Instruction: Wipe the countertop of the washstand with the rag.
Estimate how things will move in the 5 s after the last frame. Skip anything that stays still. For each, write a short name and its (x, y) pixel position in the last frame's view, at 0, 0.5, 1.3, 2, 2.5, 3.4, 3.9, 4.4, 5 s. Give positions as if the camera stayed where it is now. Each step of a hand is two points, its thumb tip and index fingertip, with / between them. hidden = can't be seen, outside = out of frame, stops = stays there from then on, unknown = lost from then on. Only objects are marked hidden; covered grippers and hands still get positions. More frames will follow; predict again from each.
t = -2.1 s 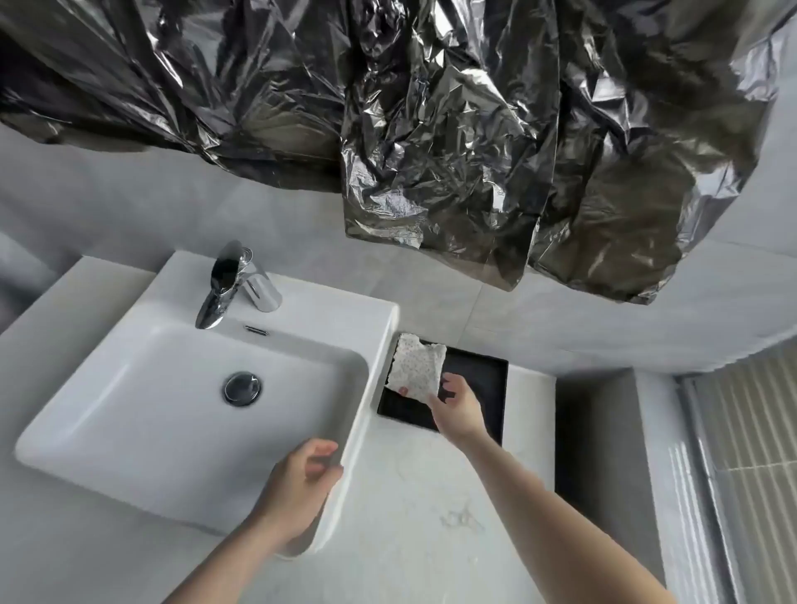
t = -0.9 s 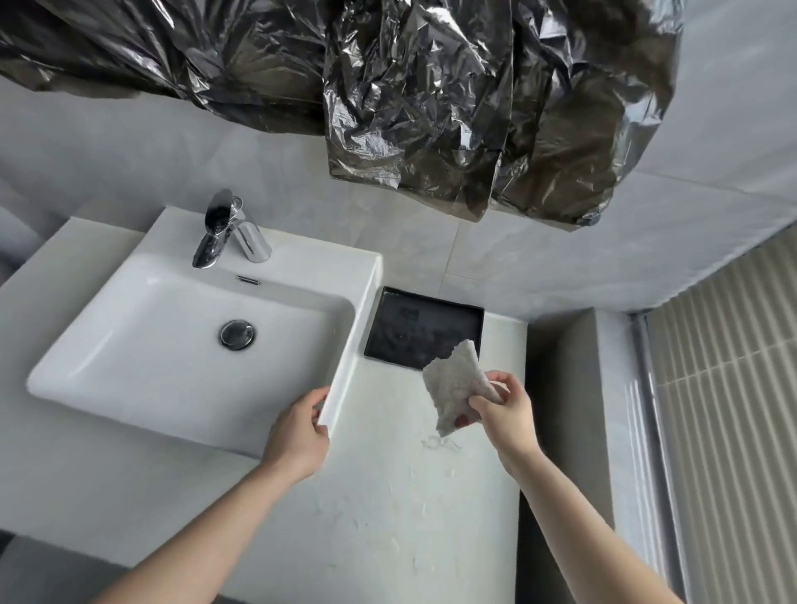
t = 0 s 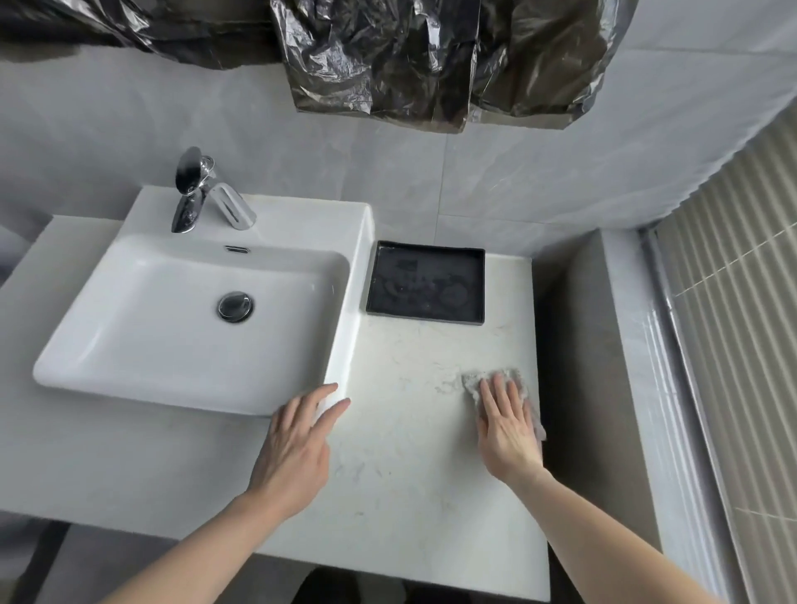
grey-white rag: (501, 396) (492, 402) (399, 346) (384, 354) (501, 370) (452, 365) (429, 385) (397, 394) (522, 416)
left hand: (313, 443)/(341, 406) (283, 485)/(288, 446) (286, 479)/(291, 440) stops
right hand: (486, 409)/(490, 378) (486, 418)/(488, 392) (385, 355)/(387, 331) (366, 365)/(365, 343) (496, 368)/(493, 354) (456, 372)/(449, 352) (421, 398)/(419, 371) (402, 408)/(392, 387) (532, 432)/(531, 405)

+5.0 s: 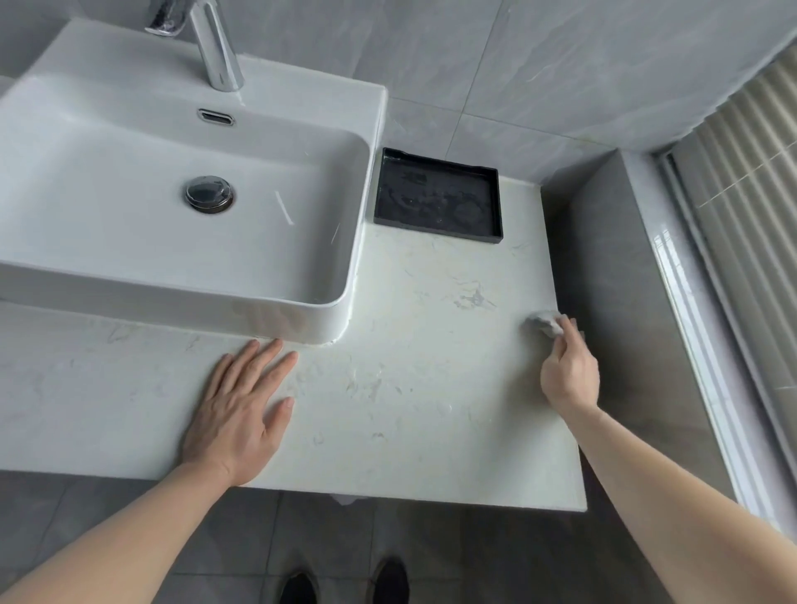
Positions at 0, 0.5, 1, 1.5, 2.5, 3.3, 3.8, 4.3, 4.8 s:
grey-white rag: (552, 326) (397, 327) (547, 344) (399, 355) (366, 361) (369, 383) (554, 404) (410, 397) (545, 389)
right hand: (566, 340)/(560, 316) (370, 348)/(377, 309) (557, 359)/(552, 332) (371, 378)/(366, 340) (356, 385)/(351, 343) (392, 413)/(375, 362) (563, 430)/(561, 388) (389, 426)/(383, 382) (550, 409)/(550, 372)

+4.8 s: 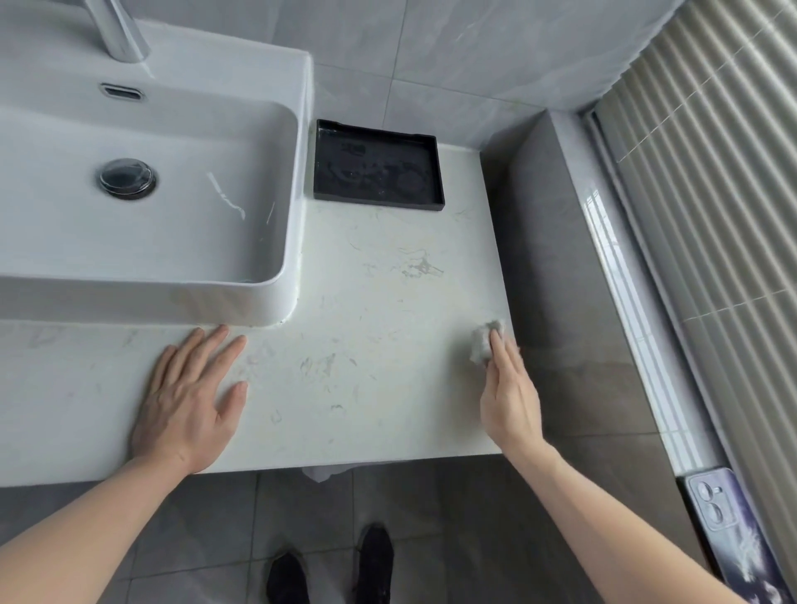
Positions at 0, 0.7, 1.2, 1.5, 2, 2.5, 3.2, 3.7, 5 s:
grey-white rag: (491, 344) (459, 343) (328, 397) (316, 336) (335, 384) (349, 346) (379, 274) (324, 361) (420, 251)
right hand: (496, 361)/(494, 327) (441, 358)/(443, 322) (303, 441)/(290, 394) (291, 360)/(284, 322) (323, 421)/(306, 378) (330, 374)/(325, 330) (358, 291)/(363, 258) (325, 385)/(310, 343) (408, 265)/(411, 237)

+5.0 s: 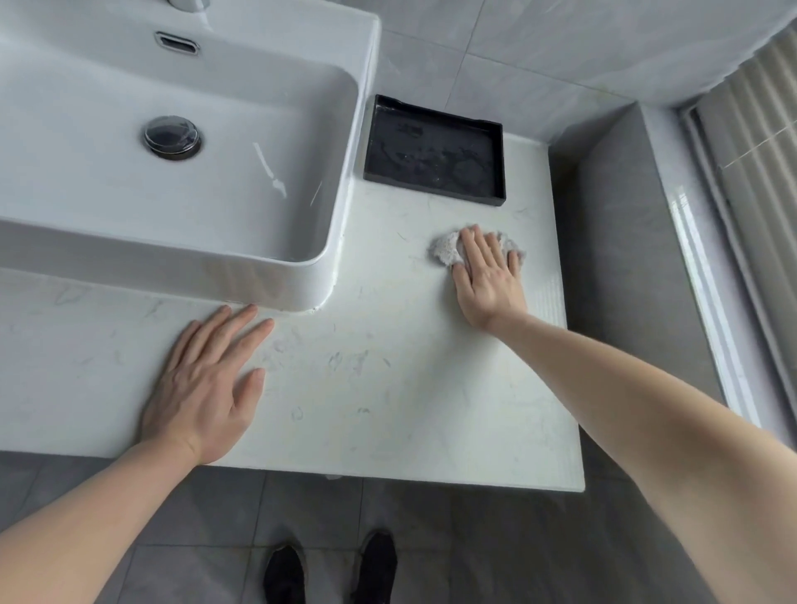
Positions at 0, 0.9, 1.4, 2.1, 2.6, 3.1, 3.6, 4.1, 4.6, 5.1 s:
grey-white rag: (474, 249) (390, 376) (284, 347) (249, 343) (242, 338) (131, 331) (200, 342) (295, 344) (239, 343) (209, 339)
left hand: (255, 371)/(264, 323) (248, 370)/(259, 326) (67, 370)/(54, 318) (66, 372)/(47, 319) (70, 374)/(53, 323) (36, 387)/(49, 325) (30, 389)/(45, 324) (26, 389)/(44, 325) (33, 388)/(48, 324) (34, 390)/(46, 326)
right hand: (460, 264)/(466, 233) (370, 396)/(387, 350) (298, 374)/(290, 325) (253, 366)/(257, 319) (253, 365)/(251, 314) (126, 351)/(141, 303) (190, 363)/(200, 320) (284, 368)/(292, 320) (237, 366)/(244, 323) (207, 358)/(221, 322)

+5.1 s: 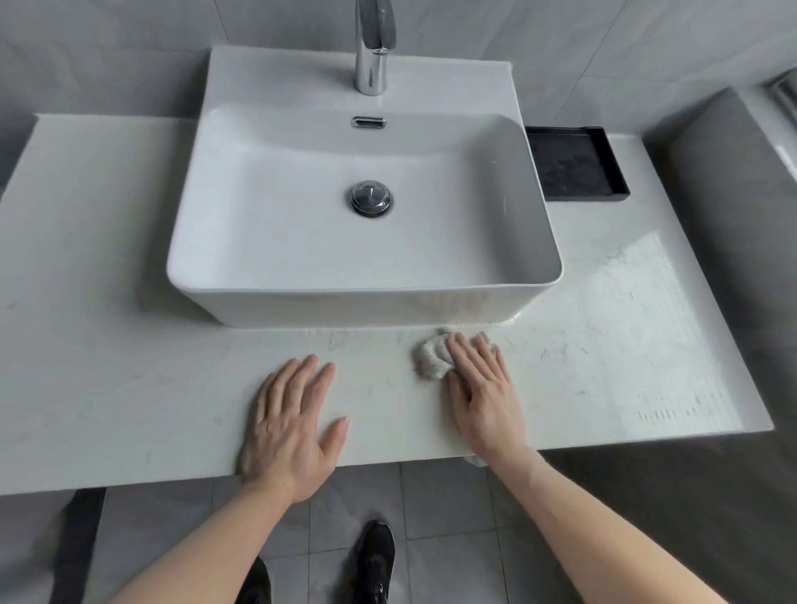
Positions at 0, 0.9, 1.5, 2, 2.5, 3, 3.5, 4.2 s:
grey-white rag: (448, 356) (435, 351) (427, 351) (567, 387) (370, 411) (587, 415) (356, 407) (229, 369)
left hand: (339, 419)/(324, 369) (323, 426)/(318, 380) (323, 424)/(317, 380) (323, 425)/(319, 381) (303, 426)/(317, 378) (299, 427)/(314, 379) (285, 427)/(305, 381) (67, 420)/(75, 369)
right hand: (454, 372)/(452, 341) (443, 371)/(434, 337) (420, 369)/(415, 340) (561, 403)/(560, 372) (370, 434)/(364, 400) (585, 432)/(585, 399) (355, 430)/(354, 394) (236, 386)/(229, 355)

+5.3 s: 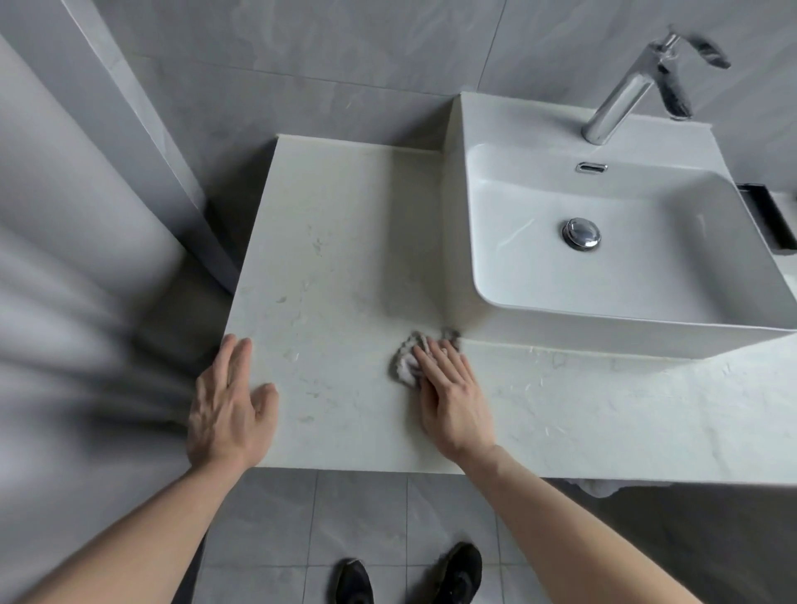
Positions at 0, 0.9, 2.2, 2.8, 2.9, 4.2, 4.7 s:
grey-white rag: (423, 356) (459, 362) (557, 382) (435, 403) (442, 396) (605, 426) (456, 412)
right hand: (427, 378)/(418, 347) (464, 378)/(456, 344) (554, 395)/(551, 362) (434, 427)/(424, 387) (435, 417)/(433, 373) (589, 431)/(598, 399) (442, 425)/(448, 381)

